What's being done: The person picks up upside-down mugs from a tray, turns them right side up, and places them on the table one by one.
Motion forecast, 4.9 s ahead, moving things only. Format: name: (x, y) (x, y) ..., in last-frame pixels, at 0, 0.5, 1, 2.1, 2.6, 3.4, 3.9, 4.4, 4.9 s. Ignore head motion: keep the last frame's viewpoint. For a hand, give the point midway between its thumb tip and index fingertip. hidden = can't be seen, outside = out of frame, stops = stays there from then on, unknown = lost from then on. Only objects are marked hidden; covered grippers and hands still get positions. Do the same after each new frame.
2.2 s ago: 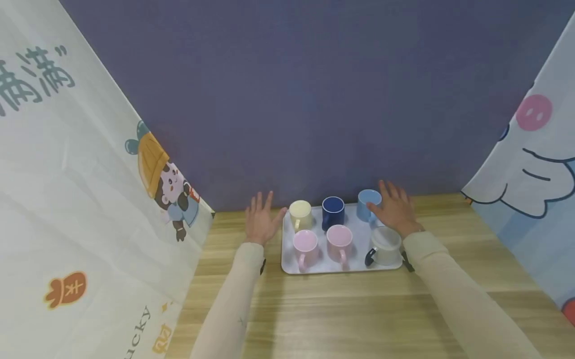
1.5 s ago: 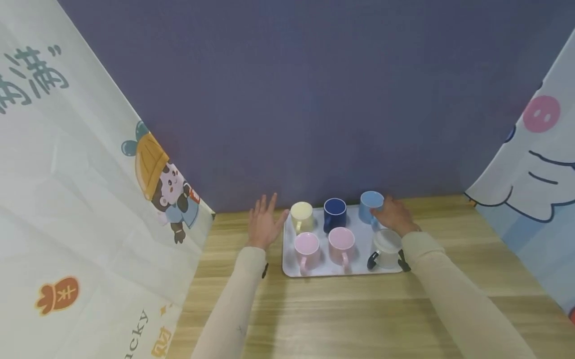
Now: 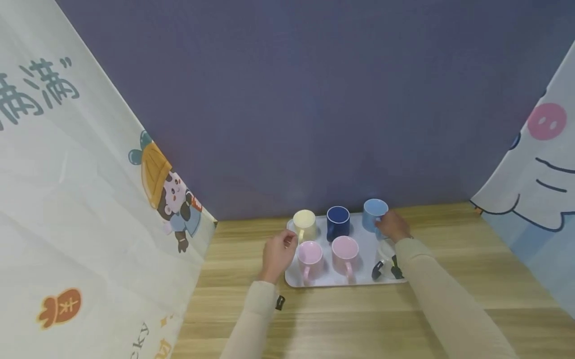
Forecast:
light blue mug: (374, 214) (374, 215) (375, 216) (370, 202) (365, 201) (353, 210) (346, 213) (342, 212) (340, 214)
left hand: (299, 239) (305, 242) (310, 241) (319, 237) (326, 235) (338, 236) stops
right hand: (384, 224) (382, 226) (385, 225) (383, 212) (380, 213) (373, 220) (367, 226) (364, 227) (364, 231)

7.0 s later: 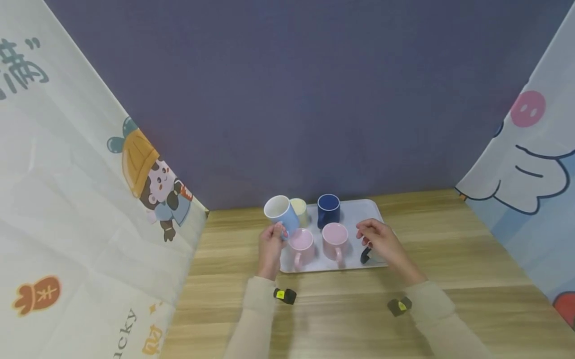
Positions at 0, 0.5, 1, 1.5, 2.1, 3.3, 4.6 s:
light blue mug: (282, 215) (266, 218) (262, 220) (261, 223) (263, 219) stops
left hand: (285, 228) (270, 230) (265, 231) (265, 235) (265, 232) (265, 230) (284, 244)
right hand: (363, 228) (378, 234) (374, 246) (372, 253) (371, 258) (370, 253) (377, 252)

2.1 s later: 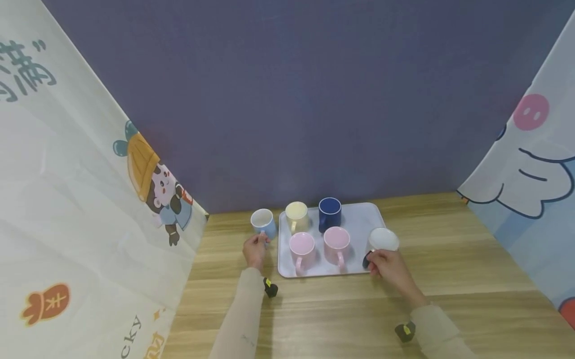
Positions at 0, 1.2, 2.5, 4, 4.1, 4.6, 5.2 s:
white mug with black handle: (382, 244) (382, 245) (382, 245) (369, 226) (367, 227) (362, 225) (361, 225)
left hand: (266, 236) (267, 234) (285, 248) (303, 248) (305, 248) (313, 246) (325, 244)
right hand: (373, 262) (372, 258) (379, 257) (382, 245) stops

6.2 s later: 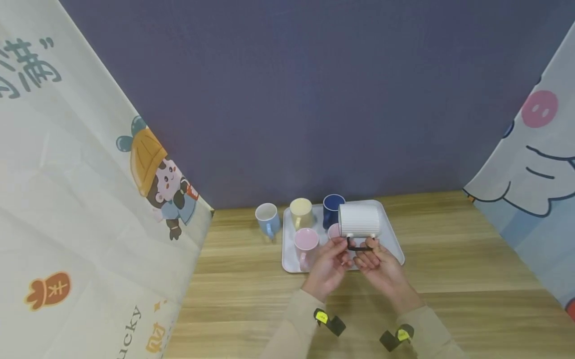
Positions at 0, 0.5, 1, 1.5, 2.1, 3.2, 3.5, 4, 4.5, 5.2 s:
white mug with black handle: (359, 221) (357, 225) (353, 227) (350, 226) (313, 221) (250, 238) (249, 237) (249, 233) stops
left hand: (349, 244) (350, 249) (352, 252) (348, 249) (316, 242) (259, 251) (258, 251) (259, 246) (257, 241) (250, 243)
right hand: (381, 246) (379, 252) (378, 253) (365, 255) (371, 252) (377, 257) (371, 258) (368, 259) (364, 259) (357, 259)

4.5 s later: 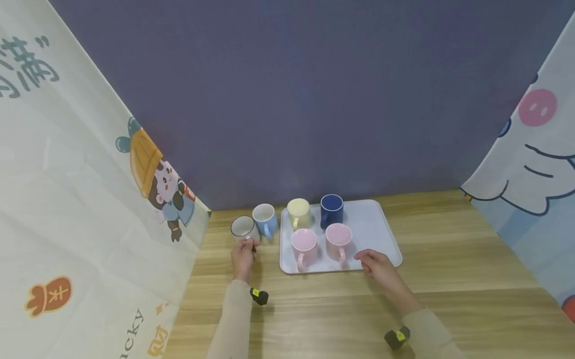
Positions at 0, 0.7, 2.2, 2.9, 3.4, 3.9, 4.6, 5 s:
pink mug: (339, 241) (339, 241) (339, 241) (336, 241) (337, 243) (341, 239) (338, 226) (336, 225)
left hand: (254, 242) (247, 244) (296, 266) (305, 271) (311, 275) (319, 271) (336, 250) (335, 243)
right hand: (362, 260) (354, 259) (345, 257) (343, 255) (344, 255) (352, 249) (358, 238) (356, 239)

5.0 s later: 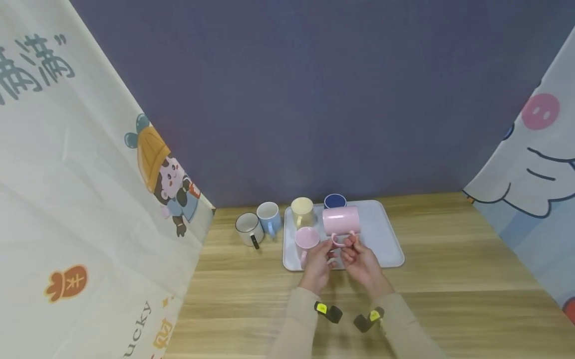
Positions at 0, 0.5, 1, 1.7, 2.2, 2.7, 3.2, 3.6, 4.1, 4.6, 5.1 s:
pink mug: (341, 221) (338, 223) (334, 222) (321, 227) (294, 227) (273, 241) (268, 247) stops
left hand: (338, 242) (338, 243) (341, 244) (330, 245) (300, 248) (278, 260) (274, 266) (273, 270) (269, 264) (305, 260) (307, 259)
right hand: (359, 238) (356, 240) (349, 244) (335, 251) (345, 252) (349, 254) (350, 254) (351, 255) (354, 254) (360, 251) (362, 245)

